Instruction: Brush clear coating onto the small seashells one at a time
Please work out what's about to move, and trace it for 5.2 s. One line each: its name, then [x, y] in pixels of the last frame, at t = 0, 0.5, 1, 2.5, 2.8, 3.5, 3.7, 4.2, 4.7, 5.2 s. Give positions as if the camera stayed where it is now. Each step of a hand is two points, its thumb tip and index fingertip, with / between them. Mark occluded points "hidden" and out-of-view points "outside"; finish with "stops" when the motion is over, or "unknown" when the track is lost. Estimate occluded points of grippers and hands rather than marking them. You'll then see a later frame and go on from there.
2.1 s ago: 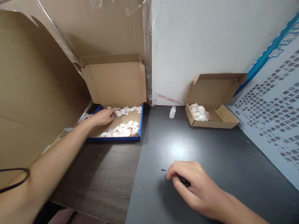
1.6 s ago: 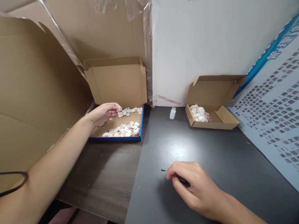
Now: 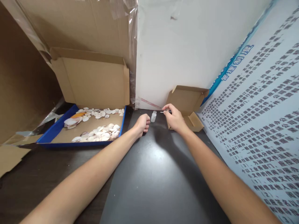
small black-handled brush: [166, 111] [161, 110] [163, 113] hidden [167, 114] [170, 127] [169, 130] [169, 135] [159, 150] [156, 154]

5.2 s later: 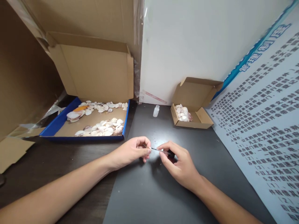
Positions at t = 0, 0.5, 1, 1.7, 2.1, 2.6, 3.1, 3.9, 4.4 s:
left hand: [155, 150]/[149, 150] [156, 153]/[150, 153] [156, 155]/[151, 155] [154, 153]/[150, 154] [154, 155]/[150, 155] stops

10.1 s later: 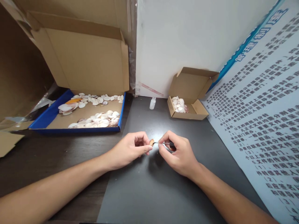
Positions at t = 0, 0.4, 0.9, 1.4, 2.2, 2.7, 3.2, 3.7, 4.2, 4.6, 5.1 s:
left hand: [154, 147]/[147, 149] [155, 146]/[146, 148] [155, 147]/[147, 148] [155, 146]/[146, 147] [154, 143]/[151, 145] [152, 139]/[150, 143] [152, 138]/[147, 143] stops

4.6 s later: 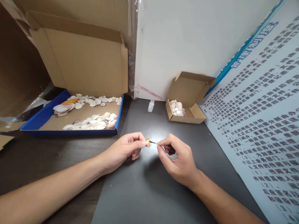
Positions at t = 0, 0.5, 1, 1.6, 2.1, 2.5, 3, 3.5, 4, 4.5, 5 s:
left hand: [149, 141]/[143, 148] [150, 142]/[143, 148] [150, 142]/[146, 149] [151, 143]/[147, 151] [151, 146]/[147, 152] [151, 144]/[148, 152] [150, 142]/[144, 148] stops

